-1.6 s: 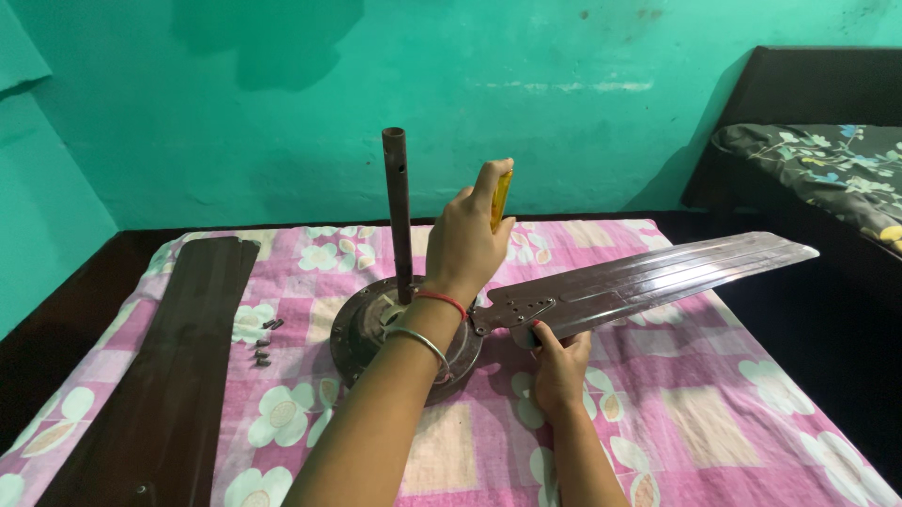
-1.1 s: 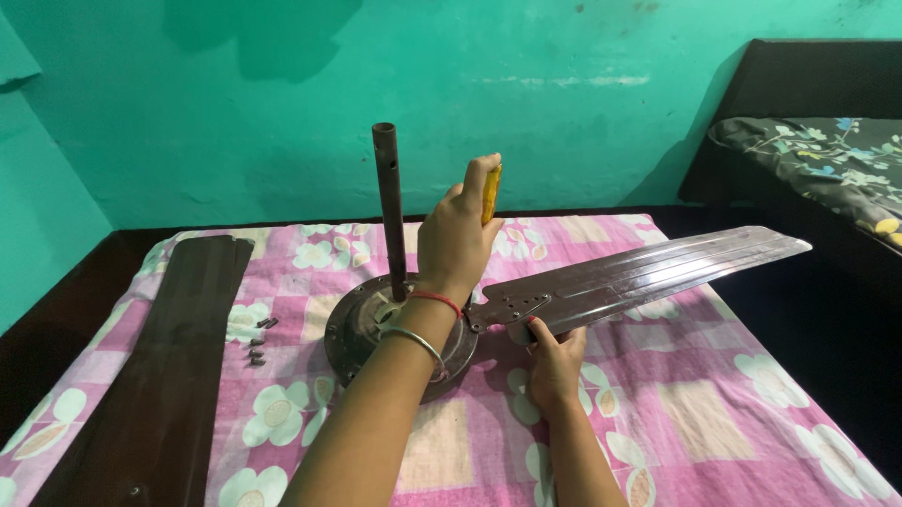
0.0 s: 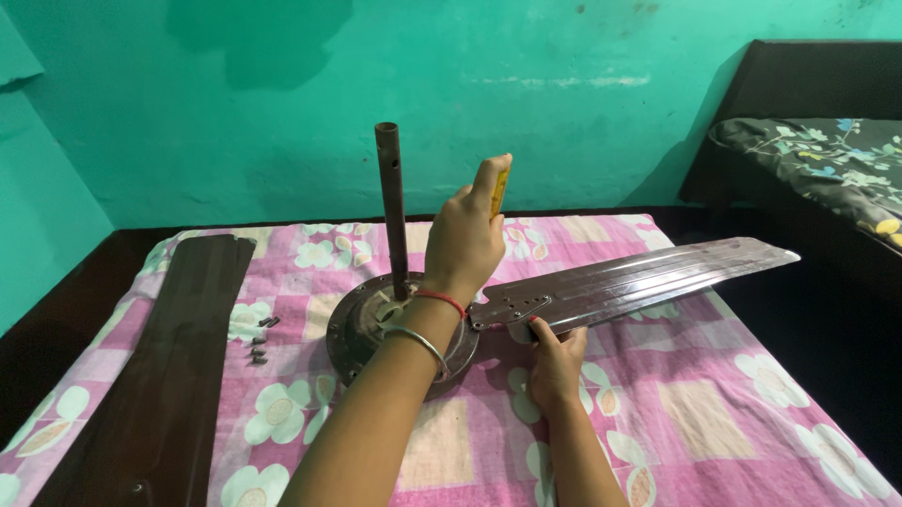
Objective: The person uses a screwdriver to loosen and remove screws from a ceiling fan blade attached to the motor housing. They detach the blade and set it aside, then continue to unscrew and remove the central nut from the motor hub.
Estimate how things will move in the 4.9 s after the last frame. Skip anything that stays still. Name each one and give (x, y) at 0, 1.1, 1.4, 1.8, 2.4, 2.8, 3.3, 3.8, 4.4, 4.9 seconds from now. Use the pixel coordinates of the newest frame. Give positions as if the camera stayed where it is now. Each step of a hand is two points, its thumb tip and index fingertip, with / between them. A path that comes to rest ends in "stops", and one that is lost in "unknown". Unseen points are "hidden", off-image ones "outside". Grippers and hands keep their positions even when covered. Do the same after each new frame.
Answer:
left hand: (501, 215)/(504, 158) (498, 201)/(496, 152) (506, 211)/(508, 158) (521, 210)/(521, 160) (517, 208)/(513, 158) (508, 205)/(510, 157) (499, 207)/(505, 153) stops

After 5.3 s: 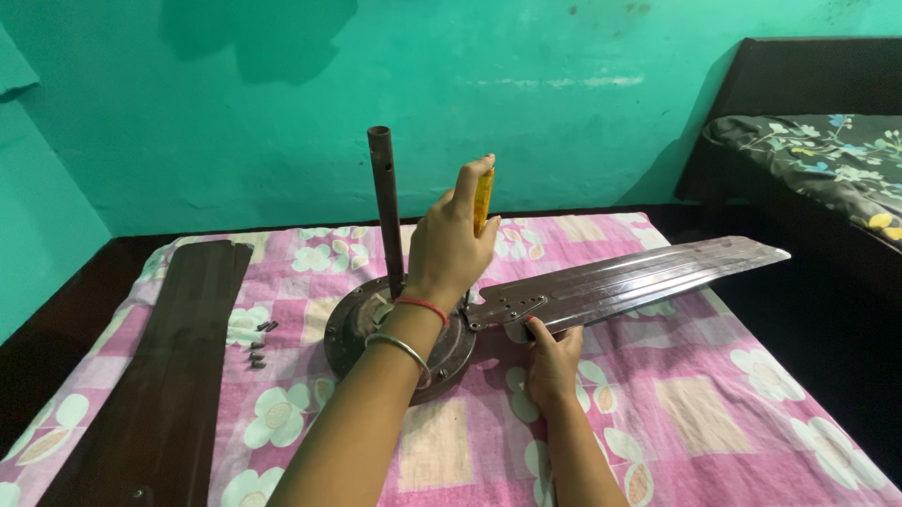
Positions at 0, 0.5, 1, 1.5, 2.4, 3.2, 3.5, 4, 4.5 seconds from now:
yellow-handled screwdriver: (481, 210) (480, 209) (478, 204) (477, 209) (476, 208) (481, 207) (489, 207) (487, 210) (503, 209)
brown fan blade: (631, 280) (631, 280) (634, 278) (632, 280) (631, 280) (614, 294) stops
left hand: (498, 220)/(487, 160) (495, 220)/(484, 160) (482, 216)/(484, 153) (489, 218)/(476, 154) (480, 220)/(477, 159) (484, 218)/(488, 153) (492, 220)/(497, 157) (498, 223)/(494, 158) (505, 220)/(515, 161)
right hand: (533, 319)/(552, 304) (533, 317)/(551, 304) (533, 316)/(552, 303) (533, 316)/(552, 304) (532, 317)/(550, 304) (532, 317)/(619, 315) (475, 302)/(481, 287) (464, 306)/(472, 297) (470, 309)/(482, 308)

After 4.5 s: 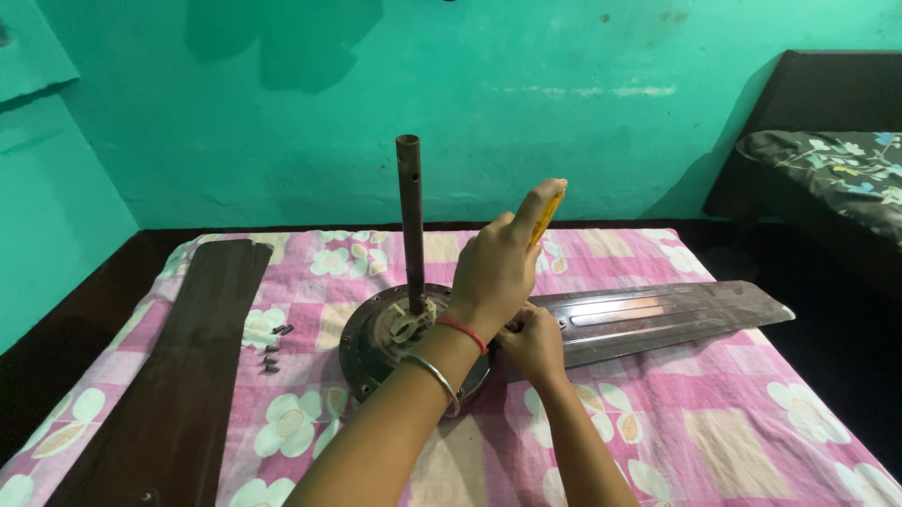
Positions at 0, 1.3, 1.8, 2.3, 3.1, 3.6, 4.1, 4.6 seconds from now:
yellow-handled screwdriver: (540, 228) (521, 223) (532, 226) (560, 226) (513, 246) (385, 269) (285, 346) (309, 410)
small dark screw: hidden hidden hidden hidden hidden (482, 318) (441, 312) (374, 328)
left hand: (540, 240)/(556, 180) (528, 243)/(531, 167) (532, 243)/(544, 174) (555, 244)/(567, 190) (531, 253)/(530, 189) (414, 262)/(346, 209) (283, 310)/(229, 282) (277, 360)/(249, 365)
right hand: (495, 327)/(507, 326) (490, 323)/(504, 321) (492, 323)/(506, 323) (492, 323)/(508, 315) (492, 321)/(494, 311) (487, 320)/(486, 316) (446, 317)/(451, 311) (328, 373)/(319, 360)

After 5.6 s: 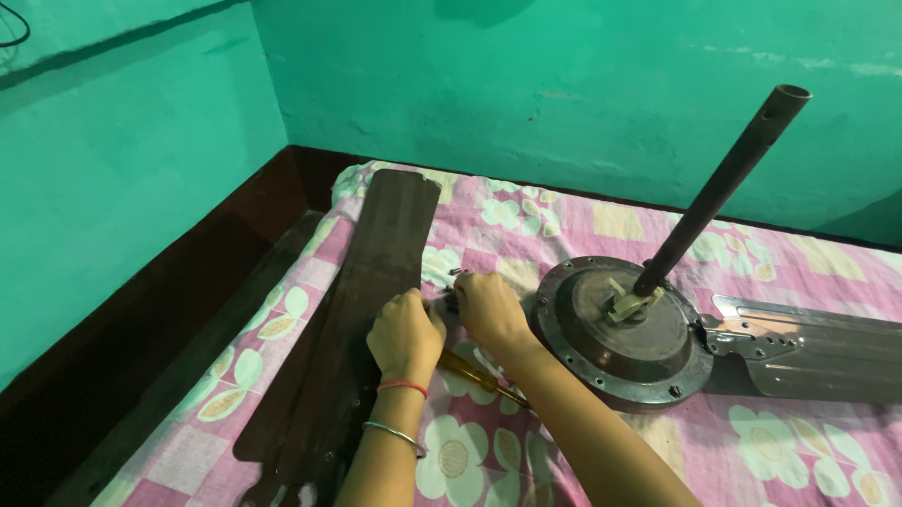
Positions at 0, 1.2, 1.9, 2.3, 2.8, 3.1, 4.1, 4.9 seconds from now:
brown fan blade: (829, 355) (864, 365) (889, 372) (870, 376) (877, 337) (849, 325) (631, 197) (370, 308)
left hand: (436, 308)/(421, 306) (726, 370)/(735, 336) (849, 327)/(808, 312) (818, 326)/(778, 328) (810, 303)/(767, 317) (792, 303)/(744, 314) (533, 193)/(523, 219) (330, 283)/(330, 292)
right hand: (461, 294)/(458, 294) (875, 386)/outside outside (891, 387)/outside outside (878, 353)/(892, 337) (647, 233)/(688, 157) (399, 299)/(410, 277)

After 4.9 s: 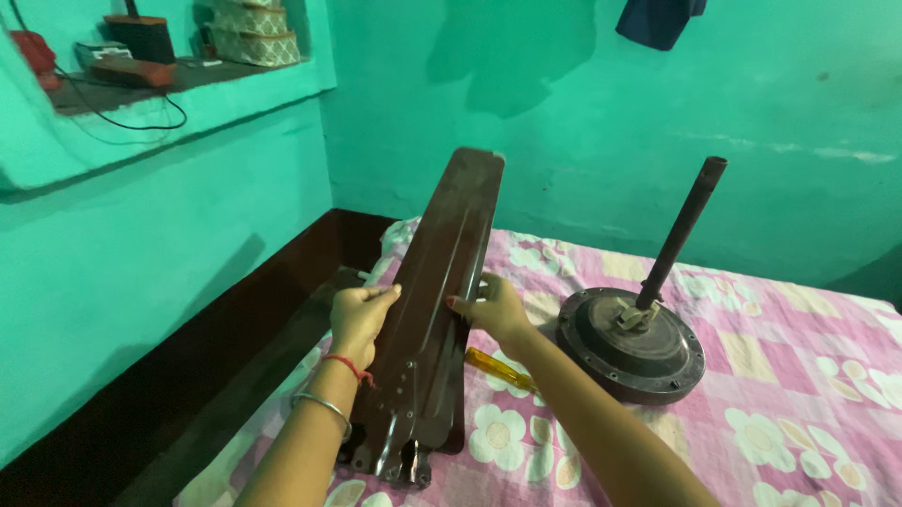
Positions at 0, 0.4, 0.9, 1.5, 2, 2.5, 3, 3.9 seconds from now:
brown fan blade: (435, 299) (418, 326) (419, 332) (414, 326) stops
left hand: (398, 289)/(395, 298) (381, 300)/(374, 311) (401, 302)/(373, 297) (440, 322)/(408, 288) (488, 294)/(449, 246) (616, 315)/(579, 263) (623, 357)/(591, 322) (605, 365)/(583, 341)
right hand: (451, 301)/(458, 287) (455, 314)/(449, 315) (466, 300)/(471, 291) (465, 334)/(470, 299) (557, 291)/(561, 249) (684, 330)/(683, 286) (705, 355)/(698, 356) (679, 387)/(675, 407)

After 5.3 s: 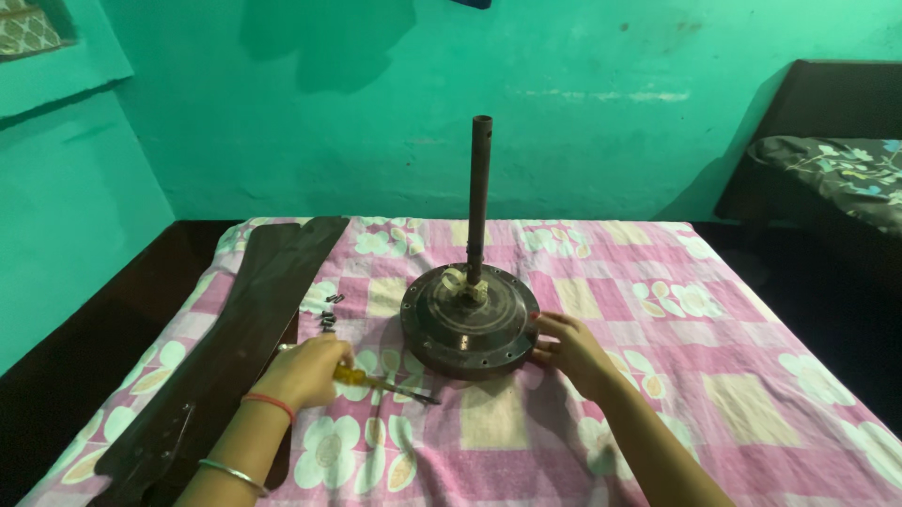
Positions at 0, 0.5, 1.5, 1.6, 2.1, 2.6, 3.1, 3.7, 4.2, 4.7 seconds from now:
yellow-handled screwdriver: (369, 382) (412, 337) (547, 241) (550, 239) (554, 239) (556, 244) (551, 247) (559, 244) stops
left hand: (328, 382)/(348, 363) (404, 344)/(405, 317) (565, 251)/(547, 201) (568, 249)/(550, 200) (573, 246)/(555, 198) (565, 259)/(558, 196) (561, 260)/(550, 196) (571, 259)/(565, 194) stops

